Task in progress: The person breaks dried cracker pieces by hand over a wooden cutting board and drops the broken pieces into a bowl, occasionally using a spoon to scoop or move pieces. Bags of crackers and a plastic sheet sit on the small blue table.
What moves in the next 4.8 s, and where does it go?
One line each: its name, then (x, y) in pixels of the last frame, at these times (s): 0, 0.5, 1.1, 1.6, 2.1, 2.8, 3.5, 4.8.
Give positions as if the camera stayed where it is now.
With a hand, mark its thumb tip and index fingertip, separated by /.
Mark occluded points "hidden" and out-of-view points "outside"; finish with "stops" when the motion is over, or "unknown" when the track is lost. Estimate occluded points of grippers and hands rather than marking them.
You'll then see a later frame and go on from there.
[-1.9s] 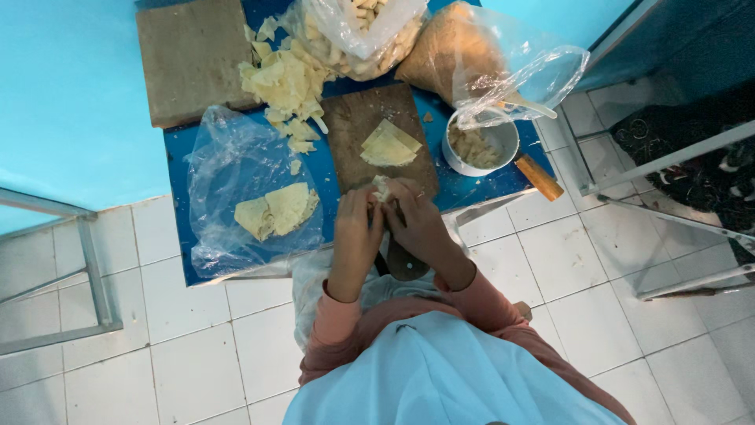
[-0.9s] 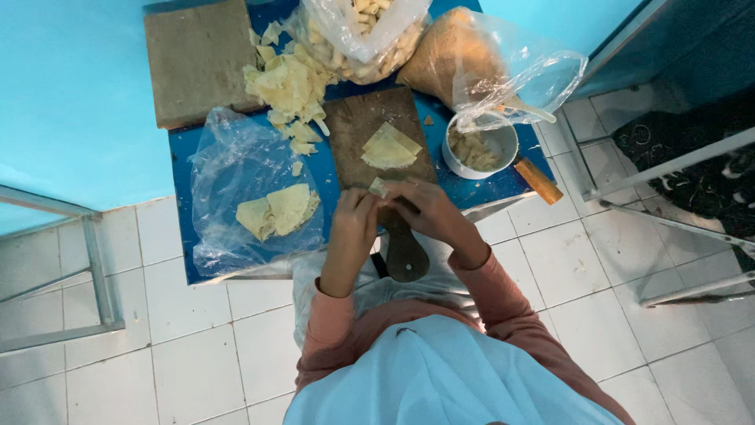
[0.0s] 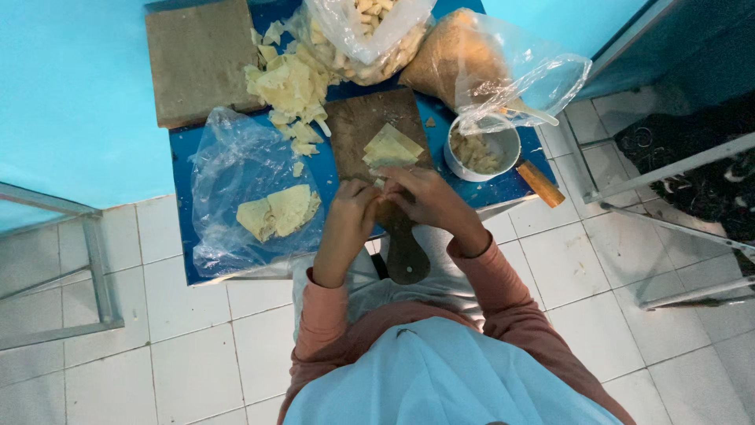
white plastic spoon: (528, 111) (528, 111) (528, 111) (528, 111) (528, 111) (543, 99) (405, 190) (510, 106)
pale yellow pastry wrapper: (379, 183) (374, 186) (381, 179) outside hidden hidden hidden hidden
pale yellow pastry wrapper: (392, 148) (392, 148) (392, 148) (390, 144) (387, 143) (389, 145) (379, 195) (381, 196)
left hand: (378, 200)/(379, 191) (371, 194)/(371, 186) (378, 185)/(364, 167) (372, 158)/(361, 144) (374, 153)/(362, 142) (371, 155)/(370, 139) (360, 197)/(358, 184) (355, 199)/(359, 190)
right hand: (390, 198)/(379, 172) (390, 192)/(378, 172) (389, 182)/(386, 167) (457, 31)/outside (533, 105)/(555, 88) (570, 101)/(581, 90) (435, 185)/(444, 176) (427, 184)/(436, 163)

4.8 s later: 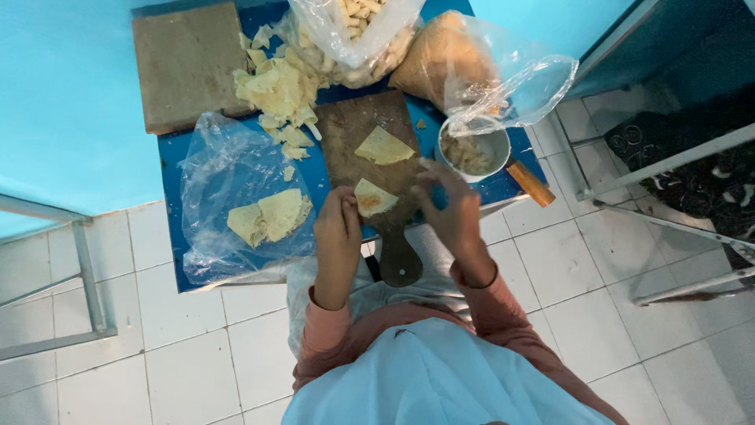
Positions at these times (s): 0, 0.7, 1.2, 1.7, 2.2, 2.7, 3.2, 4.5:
pale yellow pastry wrapper: (374, 198) (370, 190) (370, 191) (371, 185) (369, 185) (372, 190) (365, 181) hidden
left hand: (348, 202)/(351, 192) (368, 207)/(367, 201) (369, 213)/(369, 201) (366, 201)/(368, 194) (370, 206)/(367, 199) (362, 192)/(363, 187) (354, 186)/(355, 179) (364, 140)/(354, 127)
right hand: (419, 185)/(428, 164) (384, 200)/(384, 173) (388, 214)/(374, 188) (383, 202)/(374, 176) (384, 203)/(372, 177) (381, 188)/(372, 168) (378, 183)/(360, 160) (512, 106)/(527, 90)

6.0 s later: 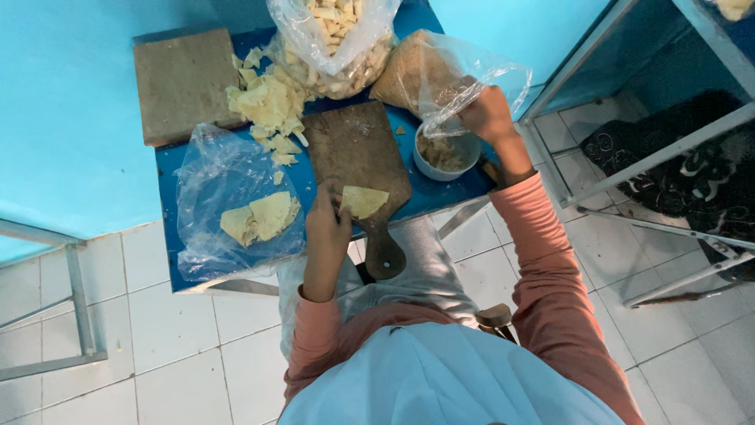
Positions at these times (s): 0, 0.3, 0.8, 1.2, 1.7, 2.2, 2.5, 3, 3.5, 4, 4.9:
white plastic spoon: (458, 97) (457, 94) (469, 98) (510, 117) (393, 196) (381, 206) (386, 201) (494, 103) hidden hidden hidden
left hand: (345, 208)/(334, 180) (346, 205)/(336, 178) (346, 204)/(340, 175) (349, 202)/(341, 182) (343, 206)/(340, 193) (341, 204)/(331, 190) (335, 208)/(337, 193) (355, 213)/(351, 197) (359, 215)/(359, 206) (363, 218)/(365, 208) (364, 225)/(362, 210)
right hand: (448, 101)/(452, 86) (445, 102)/(456, 71) (485, 87)/(490, 68) (543, 120)/(555, 109) (421, 191)/(423, 178) (411, 215)/(415, 210) (419, 213)/(427, 208) (517, 120)/(534, 98) (389, 215)/(388, 188) (390, 205)/(389, 180) (380, 217)/(369, 201)

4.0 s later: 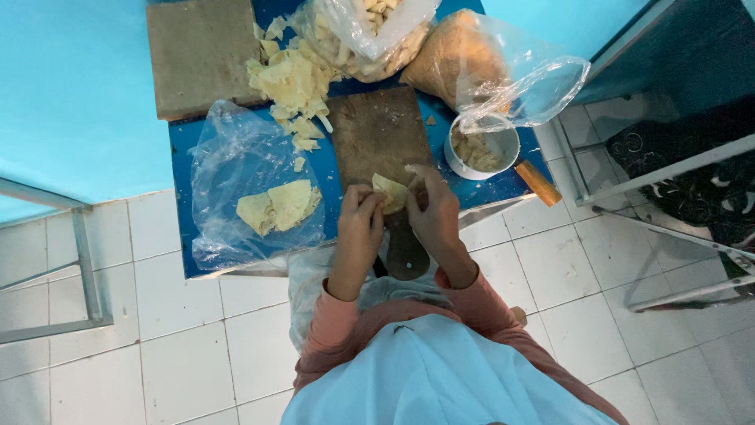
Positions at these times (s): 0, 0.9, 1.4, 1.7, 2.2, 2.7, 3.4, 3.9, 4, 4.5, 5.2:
pale yellow pastry wrapper: (389, 192) (384, 187) (382, 184) (378, 183) (377, 186) (376, 181) (373, 188) (370, 181) (369, 181) (380, 181) (380, 198)
left hand: (380, 207)/(383, 197) (381, 215)/(380, 199) (381, 202)/(381, 193) (378, 203)/(379, 196) (373, 198)/(371, 191) (376, 199)/(377, 191) (369, 190)/(367, 187) (365, 185)/(364, 178) (363, 179)/(360, 172) (371, 189)/(364, 170) (382, 204)/(371, 191)
right hand: (408, 195)/(410, 169) (397, 208)/(388, 191) (393, 200)/(387, 180) (391, 196)/(383, 164) (393, 205)/(381, 181) (388, 194)/(375, 164) (386, 197)/(371, 172) (381, 183)/(369, 159) (380, 184)/(366, 158) (387, 183)/(385, 146) (391, 207)/(393, 181)

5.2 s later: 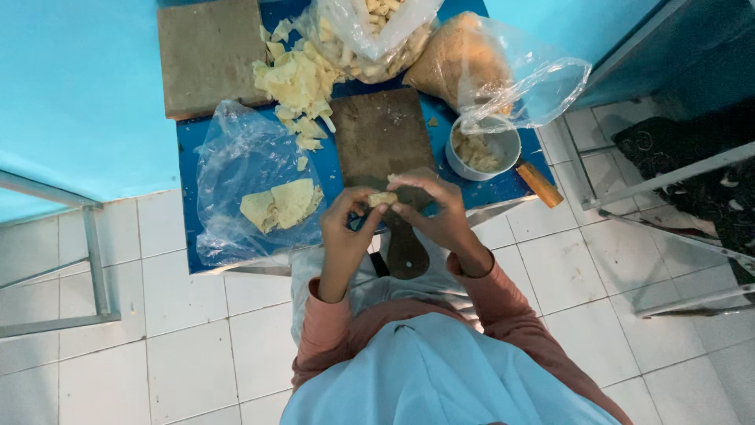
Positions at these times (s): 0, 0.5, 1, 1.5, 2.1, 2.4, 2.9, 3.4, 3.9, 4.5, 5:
pale yellow pastry wrapper: (382, 198) (383, 209) (394, 212) (399, 215) (399, 223) (401, 228) (398, 231) (397, 233) (431, 156) hidden hidden
stack of pastry wrappers: (295, 202) (295, 202) (295, 202) (295, 202) (295, 202) (295, 202) (295, 202) (295, 202) (295, 202) (291, 199) (286, 185)
left hand: (384, 204)/(374, 191) (388, 212)/(377, 204) (397, 217)/(390, 203) (402, 227)/(400, 210) (396, 231)/(396, 216) (398, 236)/(399, 221) (400, 242)/(398, 222) (396, 242)/(390, 223) (365, 227)/(352, 206) (287, 209)/(270, 188) (268, 197)/(262, 190)
right hand: (394, 207)/(395, 181) (467, 185)/(477, 164) (472, 180)/(484, 160) (428, 230)/(418, 210) (440, 219)/(413, 217) (431, 234)/(413, 229) (402, 243)/(426, 213) (404, 246)/(441, 210) (433, 158)/(457, 146) (302, 199)/(250, 147) (308, 181)/(272, 126)

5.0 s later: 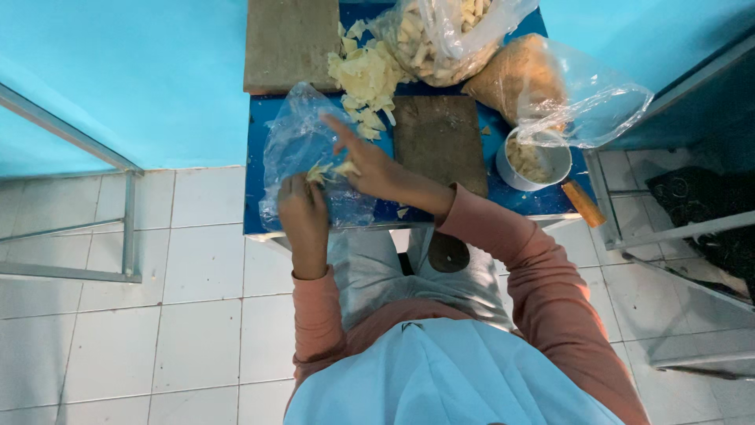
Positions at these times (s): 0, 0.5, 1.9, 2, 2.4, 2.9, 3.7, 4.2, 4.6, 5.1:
stack of pastry wrappers: (335, 172) (410, 183) (386, 181) (393, 184) (408, 184) (404, 186) (411, 188) (387, 182) stops
thin pale pastry wrapper: hidden hidden hidden hidden hidden hidden hidden (435, 159) (425, 152) (443, 134)
left hand: (313, 183)/(308, 175) (392, 184)/(403, 172) (371, 188)/(380, 177) (373, 189)/(386, 179) (384, 194)/(402, 185) (393, 195)/(403, 184) (401, 199)/(404, 186) (375, 191)/(379, 180) stops
right hand: (350, 174)/(330, 116) (420, 174)/(462, 104) (433, 143)/(443, 100) (437, 149)/(448, 102) (411, 206)/(414, 181) (418, 197)/(422, 162) (420, 190)/(428, 163) (447, 151)/(447, 125) (441, 144)/(443, 120) (401, 167)/(399, 130)

